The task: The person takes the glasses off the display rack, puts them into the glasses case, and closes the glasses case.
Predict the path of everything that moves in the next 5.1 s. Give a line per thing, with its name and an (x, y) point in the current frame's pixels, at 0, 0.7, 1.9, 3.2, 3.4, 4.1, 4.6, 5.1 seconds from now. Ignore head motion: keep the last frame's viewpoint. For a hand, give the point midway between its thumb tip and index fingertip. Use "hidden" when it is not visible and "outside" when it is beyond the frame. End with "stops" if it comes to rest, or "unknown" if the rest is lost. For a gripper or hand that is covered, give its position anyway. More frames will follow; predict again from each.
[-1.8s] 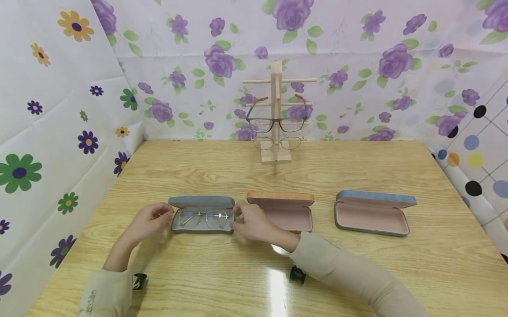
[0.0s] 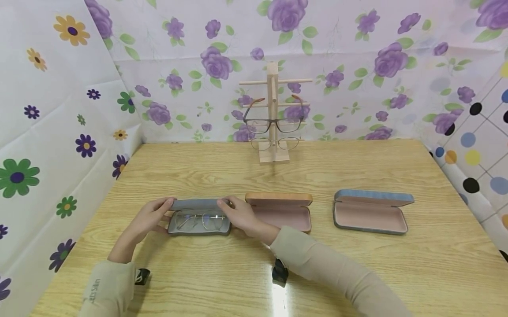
left hand: (175, 198) (172, 204) (173, 218) (181, 210) (186, 209) (204, 199) (214, 191) (218, 172)
right hand: (218, 199) (217, 203) (218, 215) (230, 211) (232, 211) (246, 201) (258, 187) (275, 164)

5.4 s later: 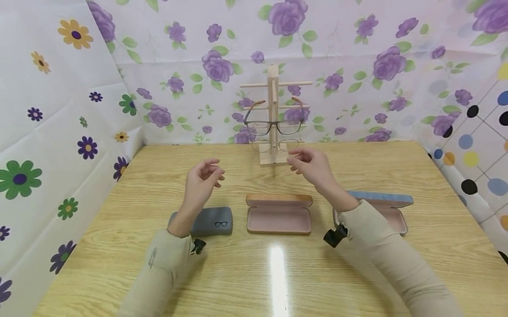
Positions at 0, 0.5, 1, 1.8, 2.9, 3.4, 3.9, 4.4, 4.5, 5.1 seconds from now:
dark-framed glasses with orange temples: (274, 125) (274, 125) (274, 125) (274, 125) (274, 125) (274, 127) (274, 130) (273, 135) (273, 135) (275, 144)
left hand: (220, 165) (224, 149) (228, 133) (237, 118) (243, 119) (242, 120) (241, 123) (239, 127) (239, 127) (239, 136)
right hand: (284, 155) (297, 140) (302, 127) (303, 113) (297, 116) (299, 117) (299, 121) (299, 125) (300, 125) (302, 133)

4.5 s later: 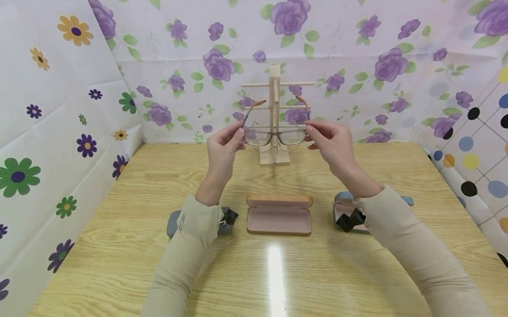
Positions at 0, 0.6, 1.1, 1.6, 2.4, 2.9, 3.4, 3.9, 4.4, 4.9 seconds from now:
dark-framed glasses with orange temples: (275, 135) (276, 144) (277, 152) (277, 158) (279, 168) (279, 173) (278, 181) stops
left hand: (240, 127) (240, 136) (241, 142) (240, 148) (242, 157) (242, 163) (242, 168) stops
right hand: (302, 125) (303, 133) (305, 143) (305, 149) (308, 161) (311, 161) (310, 163) (307, 166) (306, 168) (304, 170)

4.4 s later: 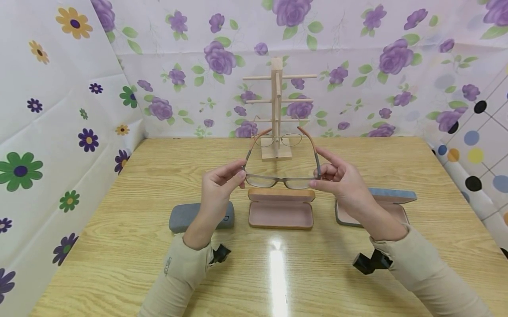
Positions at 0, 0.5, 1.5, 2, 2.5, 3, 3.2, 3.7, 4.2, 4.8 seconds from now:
right hand: (308, 163) (306, 165) (304, 167) (303, 168) (301, 170) (298, 173) stops

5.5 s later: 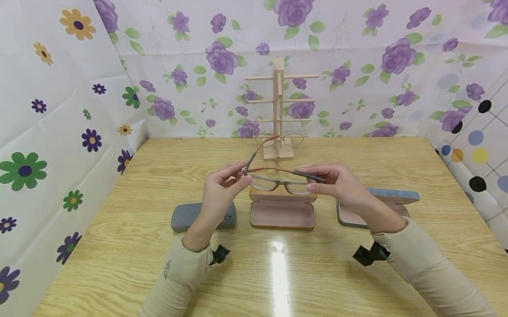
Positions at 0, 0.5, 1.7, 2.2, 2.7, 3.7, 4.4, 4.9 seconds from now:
left hand: (246, 169) (246, 170) (248, 171) (248, 172) (249, 173) (250, 176) stops
right hand: (296, 177) (296, 179) (296, 180) (296, 180) (295, 180) (301, 177) (303, 170) (302, 174)

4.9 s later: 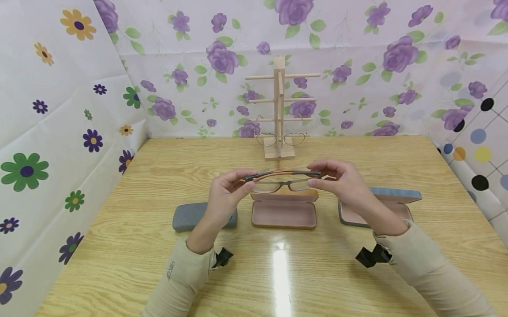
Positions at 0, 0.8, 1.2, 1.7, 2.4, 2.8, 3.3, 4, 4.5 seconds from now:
dark-framed glasses with orange temples: (284, 182) (286, 187) (286, 193) (285, 199) (285, 205) (284, 208) (285, 211) (285, 214) (284, 215)
left hand: (253, 178) (256, 182) (256, 188) (257, 193) (257, 199) (257, 201) (259, 204) (259, 208) (258, 208)
right hand: (303, 174) (309, 180) (309, 187) (307, 194) (305, 201) (305, 204) (308, 206) stops

